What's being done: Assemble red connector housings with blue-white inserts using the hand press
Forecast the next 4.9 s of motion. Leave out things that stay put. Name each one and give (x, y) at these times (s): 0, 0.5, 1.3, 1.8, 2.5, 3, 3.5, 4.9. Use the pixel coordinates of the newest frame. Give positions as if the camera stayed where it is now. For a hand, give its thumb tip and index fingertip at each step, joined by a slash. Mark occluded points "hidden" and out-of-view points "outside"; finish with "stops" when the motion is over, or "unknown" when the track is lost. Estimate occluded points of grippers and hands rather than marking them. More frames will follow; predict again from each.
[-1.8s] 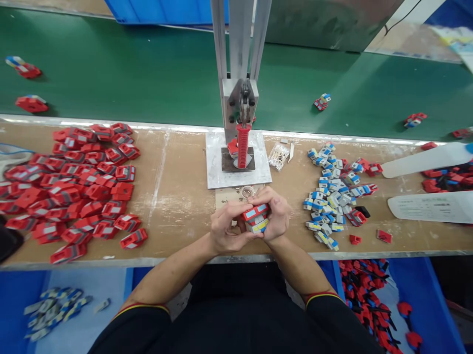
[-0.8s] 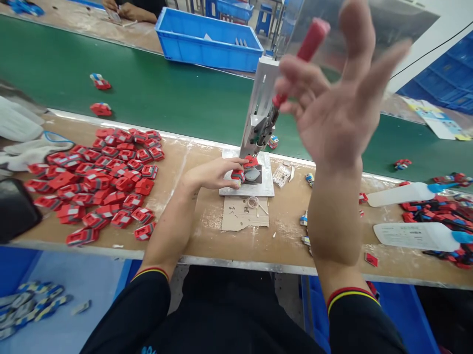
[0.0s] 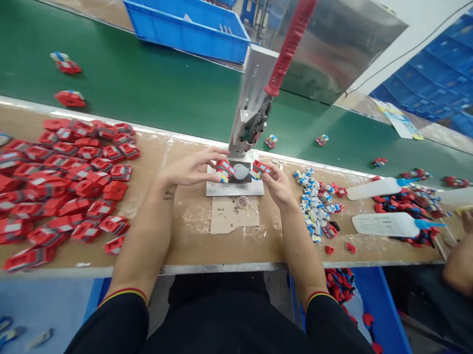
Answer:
red-handled press lever: (291, 44) (291, 44) (291, 44) (300, 65) (262, 168) (259, 157) (248, 160) (250, 160)
red housing with fitted blue-white insert: (224, 170) (228, 158) (232, 154) (240, 164) (239, 163) hidden hidden (239, 162)
red housing with fitted blue-white insert: (260, 169) (304, 184) (306, 160) (307, 150) stops
left hand: (223, 181)/(229, 166) (225, 171)/(229, 151) (235, 165)/(233, 148) (239, 170)/(240, 156) (239, 169)/(240, 155) unknown
right hand: (259, 173)/(259, 165) (300, 183)/(281, 176) (267, 131)/(265, 123) (271, 91)/(293, 33) (271, 173)/(253, 167) (223, 166)/(226, 170) (216, 183)/(227, 193) (244, 202)/(241, 205)

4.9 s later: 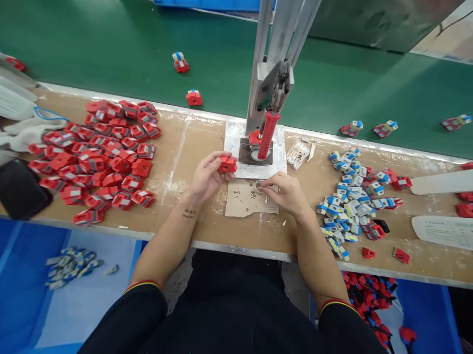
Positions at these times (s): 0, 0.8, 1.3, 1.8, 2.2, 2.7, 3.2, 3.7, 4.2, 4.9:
red connector housing: (228, 165) (247, 188) (248, 188) (246, 186) (244, 182) (247, 184) (246, 185) (244, 182) (237, 170) (247, 180)
blue-white insert: hidden hidden hidden hidden hidden hidden hidden hidden (342, 157) (279, 183)
thin cotton swab: (263, 187) (266, 184) (261, 185) (274, 181) (262, 189) (261, 188) (262, 187) (262, 189) hidden hidden
left hand: (221, 158)/(228, 159) (257, 198)/(255, 182) (258, 198)/(256, 183) (256, 196)/(253, 182) (253, 190)/(251, 178) (255, 193)/(255, 182) (255, 192)/(255, 182) (253, 189)/(250, 178) (243, 180)/(239, 163) (253, 189)/(253, 173)
right hand: (261, 186)/(258, 190) (273, 183)/(278, 187) (265, 183)/(269, 188) (278, 181)/(282, 186) (262, 187)/(263, 192) (263, 187)/(268, 191) (266, 185)/(270, 189) (261, 191)/(262, 191) (336, 158)/(335, 150) (278, 193)/(289, 184)

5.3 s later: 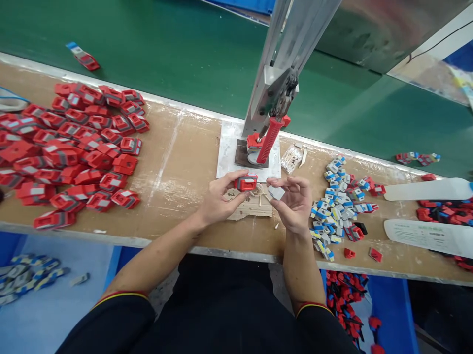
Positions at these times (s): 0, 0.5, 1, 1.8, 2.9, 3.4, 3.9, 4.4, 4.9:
red-handled press lever: (269, 141) (269, 141) (269, 141) (269, 141) hidden outside stops
red housing with fitted blue-white insert: (253, 143) (253, 143) (253, 143) (253, 143) (253, 143) (258, 141) (297, 162) (335, 176) (346, 173)
red connector housing: (246, 183) (248, 186) (246, 187) (273, 225) (231, 148) (232, 149) (232, 141) (245, 130) (243, 132)
blue-white insert: (276, 192) (272, 193) (255, 192) (276, 243) hidden hidden (236, 150) (245, 142) (246, 144)
left hand: (249, 193)/(250, 173) (253, 195)/(253, 179) (249, 193)/(256, 178) (274, 243)/(285, 227) (228, 160)/(251, 139) (233, 162)/(252, 141) (239, 154)/(237, 140) (246, 148)/(246, 124) (250, 146)/(243, 127)
right hand: (270, 201)/(286, 181) (270, 200)/(277, 194) (256, 197)/(254, 192) (305, 219)/(268, 212) unknown

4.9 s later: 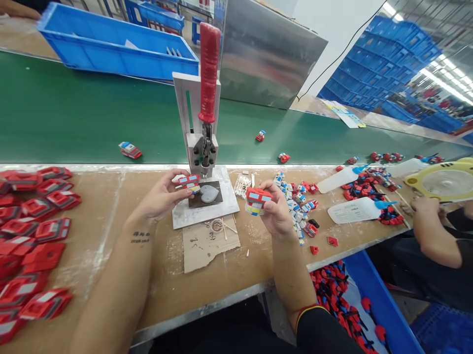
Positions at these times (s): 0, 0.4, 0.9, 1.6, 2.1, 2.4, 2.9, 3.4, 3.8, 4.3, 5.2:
red-handled press lever: (208, 73) (208, 73) (208, 73) (208, 73) (218, 158) (226, 185) (221, 192) (227, 190) (227, 190) (227, 190) (223, 191)
red housing with fitted blue-white insert: (258, 200) (251, 196) (259, 192) (251, 221) stops
red connector housing: (188, 181) (186, 182) (197, 179) (207, 181) stops
left hand: (196, 191)/(188, 176) (198, 193)/(189, 177) (204, 190)/(199, 174) (209, 190)/(209, 173) (208, 190)/(207, 173) (206, 190)/(207, 173) (207, 190)/(207, 173) (206, 189)/(207, 172) (204, 188)/(207, 173) (206, 189)/(206, 173) (207, 191)/(206, 174)
right hand: (261, 203)/(260, 189) (256, 196)/(255, 186) (263, 191)/(265, 187) (253, 162)/(254, 149) (201, 171)/(179, 156) (213, 202)/(200, 210) (220, 207)/(198, 213) (210, 202)/(207, 189) (205, 197)/(209, 182) (237, 188)/(228, 165) (210, 208)/(202, 178)

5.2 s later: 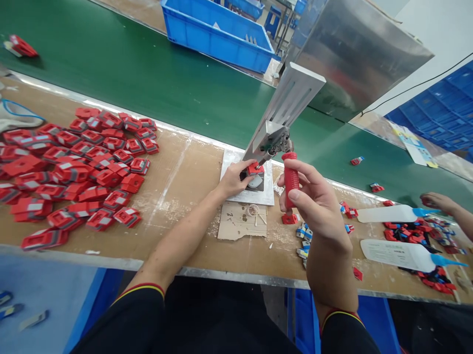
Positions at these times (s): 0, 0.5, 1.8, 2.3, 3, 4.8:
red-handled press lever: (291, 181) (282, 181) (270, 173) stops
red housing with fitted blue-white insert: (289, 218) (289, 218) (293, 219) (272, 251) (281, 278) (265, 336)
left hand: (252, 177)/(257, 162) (252, 177)/(257, 162) (238, 189)/(231, 173) (270, 252)/(270, 242) (286, 307)/(284, 264) (264, 335)/(272, 338)
right hand: (286, 192)/(281, 164) (278, 192)/(274, 173) (289, 223)/(287, 213) (283, 261)/(273, 235) (316, 276)/(281, 271) unknown

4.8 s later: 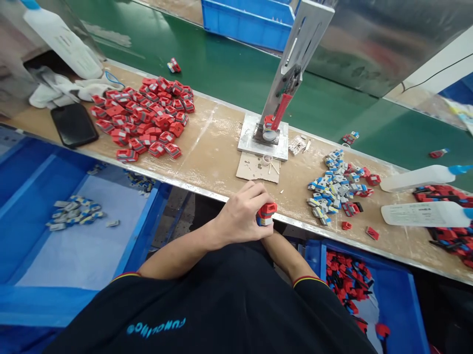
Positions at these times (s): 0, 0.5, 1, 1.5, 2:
red housing with fitted blue-white insert: (266, 212) (262, 210) (262, 209) (272, 202) (286, 166)
left hand: (265, 215)/(271, 211) (263, 214)/(270, 207) (259, 227)/(261, 202) (267, 220)/(272, 192) (279, 184)/(277, 164)

